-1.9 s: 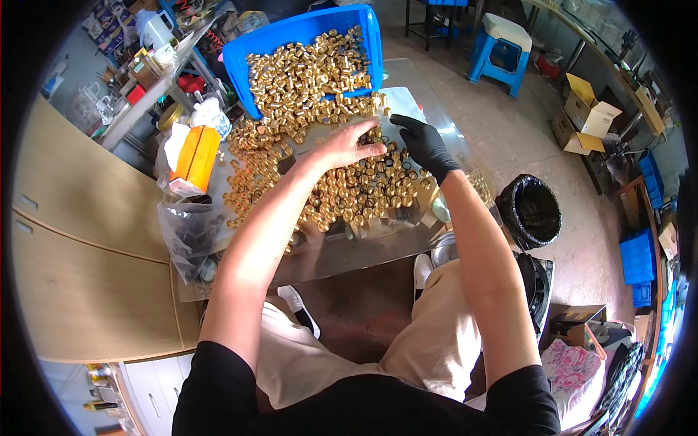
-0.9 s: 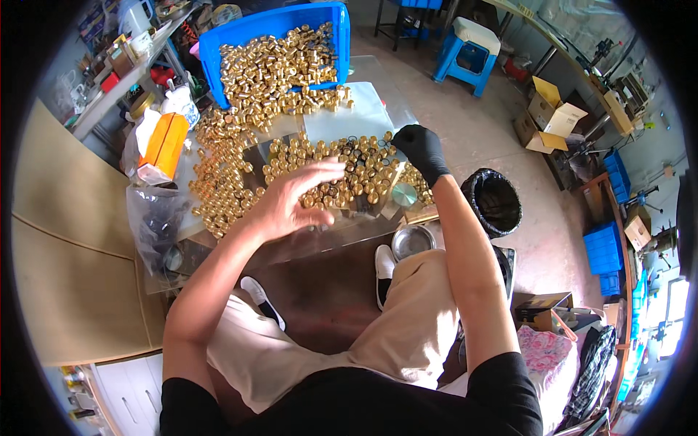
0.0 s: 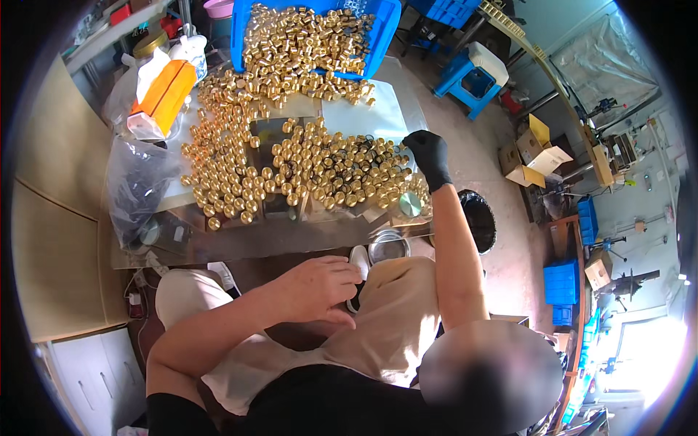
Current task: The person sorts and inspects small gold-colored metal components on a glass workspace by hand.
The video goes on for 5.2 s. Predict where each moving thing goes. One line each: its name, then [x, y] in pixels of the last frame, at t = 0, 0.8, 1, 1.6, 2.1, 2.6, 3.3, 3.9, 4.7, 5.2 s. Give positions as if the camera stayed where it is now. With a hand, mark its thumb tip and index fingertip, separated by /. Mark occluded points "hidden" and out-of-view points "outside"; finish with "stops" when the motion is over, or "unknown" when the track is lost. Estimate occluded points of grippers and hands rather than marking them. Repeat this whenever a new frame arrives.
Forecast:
left hand: [349, 328]/[342, 297] [351, 325]/[343, 296] [350, 324]/[340, 295] [350, 323]/[339, 296] [349, 322]/[339, 299] [348, 313]/[337, 298] [344, 310]/[337, 298] [342, 311]/[335, 297] [342, 313]/[335, 299] [338, 307]/[331, 297]
right hand: [405, 140]/[406, 140] [408, 143]/[412, 141] [411, 145]/[416, 141] [405, 153]/[407, 154] [414, 155]/[414, 153] [407, 159]/[412, 153] [402, 146]/[404, 144] [402, 151]/[404, 150] stops

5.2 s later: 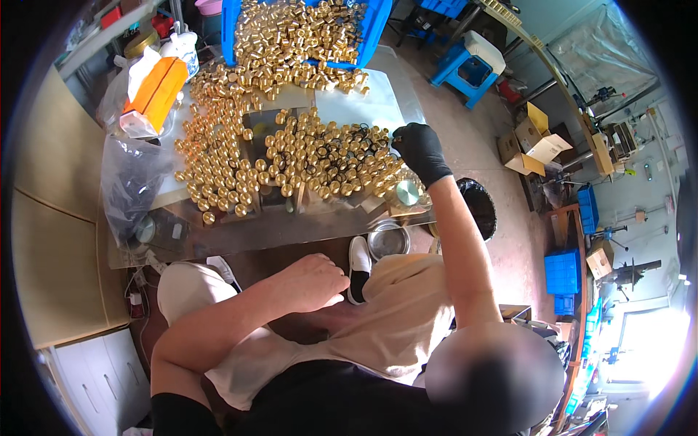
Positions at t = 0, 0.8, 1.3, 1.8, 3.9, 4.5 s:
small gold metal cap: hidden hidden [402, 159] [421, 144] [423, 137] [423, 137]
right hand: [394, 141]/[398, 138] [405, 154]/[407, 153] [406, 155]/[407, 152] [412, 159]/[415, 153] [398, 179]/[400, 174] [388, 180]/[390, 176]

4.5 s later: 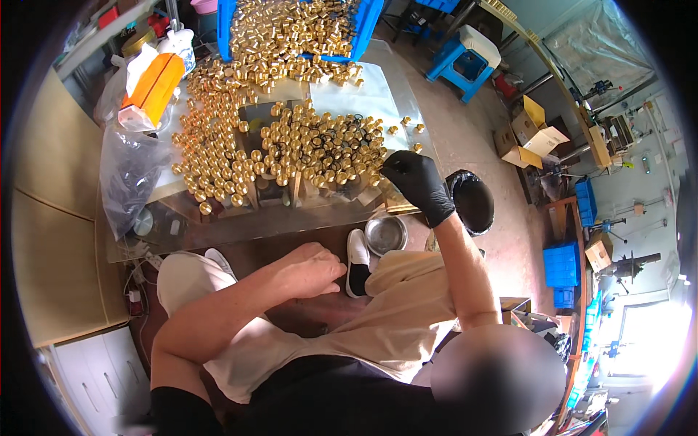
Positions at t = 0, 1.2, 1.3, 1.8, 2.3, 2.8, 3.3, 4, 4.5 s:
right hand: [386, 170]/[387, 166] [406, 157]/[409, 150] [396, 150]/[399, 146] [386, 147]/[391, 143] [387, 145]/[391, 145] [398, 149]/[398, 145] [401, 156]/[402, 141] [393, 145]/[393, 142] [392, 146]/[394, 141]

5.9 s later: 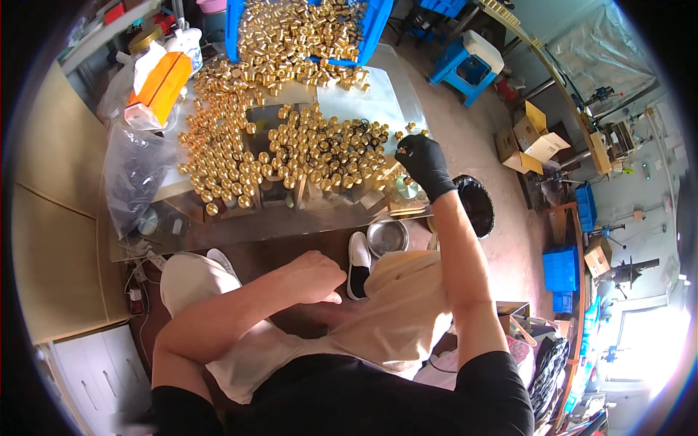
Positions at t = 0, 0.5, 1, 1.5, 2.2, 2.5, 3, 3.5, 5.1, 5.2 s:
right hand: [398, 155]/[403, 146] [381, 156]/[389, 158] [403, 152]/[405, 150] [398, 164]/[404, 153] [387, 137]/[389, 137] [396, 126]/[396, 126] [386, 124]/[389, 124] [399, 131]/[401, 128] [392, 143]/[397, 137] [391, 139]/[397, 135]

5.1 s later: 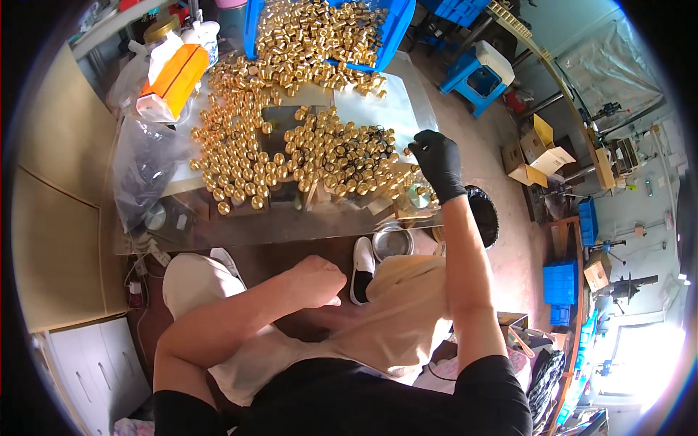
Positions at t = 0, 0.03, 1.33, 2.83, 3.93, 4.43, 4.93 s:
right hand: [405, 152]/[410, 147] [405, 148]/[410, 144] [401, 157]/[405, 152] [397, 147]/[401, 146] [386, 153]/[391, 149] [391, 161]/[392, 158] [401, 167]/[401, 165]

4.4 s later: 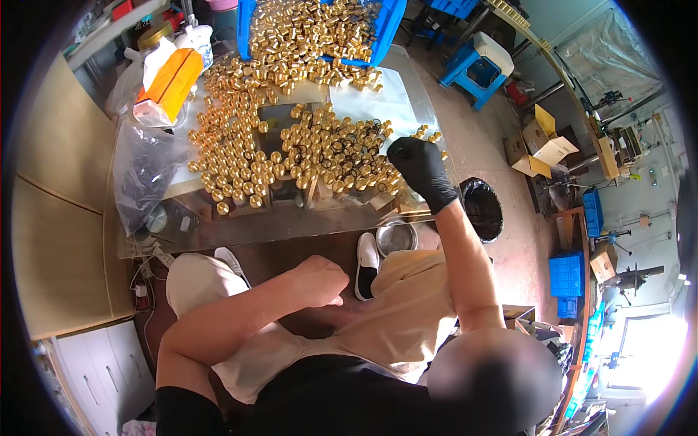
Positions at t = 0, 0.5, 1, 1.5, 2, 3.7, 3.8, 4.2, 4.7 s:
right hand: [391, 155]/[391, 152] [401, 161]/[401, 159] [405, 166]/[406, 159] [408, 174]/[411, 163] [392, 166]/[397, 164] [403, 168]/[405, 154] [404, 167]/[405, 154] [384, 156]/[391, 156] [399, 154]/[402, 151]

